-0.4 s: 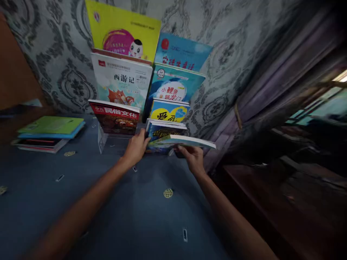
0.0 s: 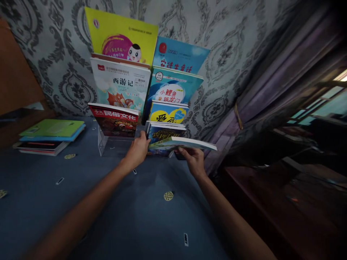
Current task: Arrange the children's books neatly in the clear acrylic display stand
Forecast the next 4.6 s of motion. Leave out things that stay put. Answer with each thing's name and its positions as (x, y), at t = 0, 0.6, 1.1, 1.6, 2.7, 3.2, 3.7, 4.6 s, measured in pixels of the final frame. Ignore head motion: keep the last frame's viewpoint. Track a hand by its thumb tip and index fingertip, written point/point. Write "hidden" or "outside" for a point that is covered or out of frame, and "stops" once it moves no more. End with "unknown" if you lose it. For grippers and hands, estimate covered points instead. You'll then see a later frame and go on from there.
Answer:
light blue-green picture book with a girl on the cover: (180, 145) (181, 144) (182, 144) (184, 147) (188, 148) (188, 150) (188, 150) (186, 146)
red folk culture book: (115, 121) (115, 121) (115, 119) (117, 116) (122, 113) (124, 112) (123, 113) (116, 118)
left hand: (148, 140)/(147, 138) (145, 141)/(147, 140) (128, 133)/(129, 133) (121, 127)/(121, 126) (116, 119)/(118, 111) (123, 122)/(132, 114) (125, 126)/(132, 119) (140, 131)/(143, 126)
right hand: (178, 148)/(176, 148) (180, 148)/(177, 147) (181, 148)/(178, 146) (183, 148)/(179, 148) (187, 149)/(182, 148) (187, 150)/(183, 149) (186, 151)/(182, 147) (182, 149)/(180, 149)

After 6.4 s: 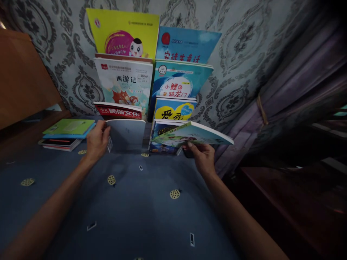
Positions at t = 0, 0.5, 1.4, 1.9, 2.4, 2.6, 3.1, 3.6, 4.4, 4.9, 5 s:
light blue-green picture book with a girl on the cover: (190, 135) (191, 135) (191, 134) (182, 134) (174, 134) (174, 131) (167, 133) (169, 136) stops
left hand: (109, 128)/(109, 129) (109, 135)/(99, 125) (149, 139)/(155, 132) (151, 142)/(153, 138) (151, 144)/(147, 145) (151, 145)/(148, 146) (151, 144)/(147, 140) (154, 142)/(149, 134) (156, 138)/(153, 120) stops
right hand: (187, 143)/(186, 143) (187, 143)/(187, 143) (188, 141)/(187, 143) (184, 139)/(184, 139) (180, 140)/(181, 137) (179, 139)/(182, 135) (181, 138)/(185, 131) (186, 136)/(198, 119) (186, 134)/(194, 121) unknown

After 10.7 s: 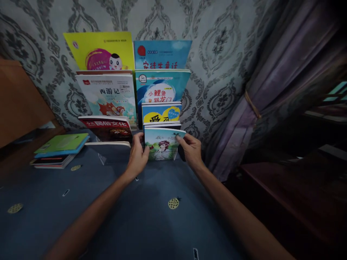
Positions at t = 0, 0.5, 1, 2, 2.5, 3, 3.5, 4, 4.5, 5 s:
light blue-green picture book with a girl on the cover: (162, 144) (163, 144) (163, 143) (257, 94) (221, 86) (169, 127) (165, 126) (161, 128) (162, 127) (166, 128)
left hand: (148, 146)/(145, 135) (147, 147)/(145, 132) (144, 144)/(143, 132) (149, 144)/(149, 140) (150, 145)/(149, 141) (148, 144)/(145, 136) (147, 143)/(147, 133) (146, 142)/(146, 131) (148, 140)/(148, 127) (151, 141)/(146, 119)
right hand: (176, 136)/(175, 135) (179, 136)/(182, 132) (174, 138)/(174, 140) (300, 100)/(288, 99) (259, 81)/(249, 80) (188, 115)/(181, 118) (186, 116)/(179, 122) (181, 124)/(175, 128) (182, 125)/(176, 130) (186, 131)/(186, 116)

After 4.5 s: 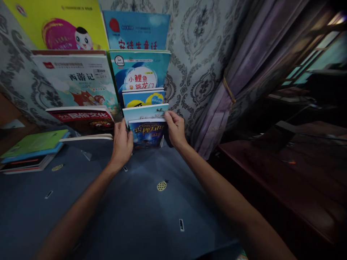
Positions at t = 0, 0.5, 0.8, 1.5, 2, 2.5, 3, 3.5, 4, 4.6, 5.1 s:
left hand: (133, 130)/(131, 117) (136, 130)/(128, 107) (135, 130)/(134, 110) (135, 135)/(127, 116) (134, 135)/(129, 118) (133, 138)/(130, 122) (133, 138)/(129, 124) (133, 141)/(128, 126) (135, 161)/(134, 143) (136, 174)/(141, 157) (134, 152)/(126, 134)
right hand: (165, 112)/(160, 117) (169, 117)/(168, 102) (166, 116)/(159, 107) (161, 122)/(159, 114) (160, 126)/(158, 117) (157, 141)/(158, 130) (158, 142)/(158, 131) (160, 141)/(161, 131) (161, 139)/(164, 131) (159, 145)/(161, 136) (165, 130)/(164, 123)

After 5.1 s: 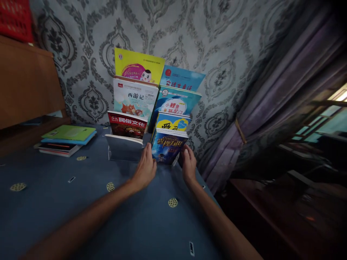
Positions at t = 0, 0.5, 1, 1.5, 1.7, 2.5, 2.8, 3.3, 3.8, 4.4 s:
left hand: (154, 162)/(151, 144) (159, 152)/(154, 136) (158, 153)/(155, 135) (160, 153)/(155, 134) (161, 149)/(153, 132) (161, 148)/(156, 131) (161, 148)/(156, 129) (160, 147)/(157, 128) (164, 147)/(153, 128) (172, 151)/(163, 131)
right hand: (185, 150)/(183, 144) (185, 144)/(183, 138) (182, 145)/(182, 138) (182, 145)/(183, 138) (186, 141)/(185, 135) (185, 139)/(180, 135) (185, 139)/(180, 136) (185, 139)/(180, 136) (220, 131)/(204, 127) (212, 129)/(198, 128)

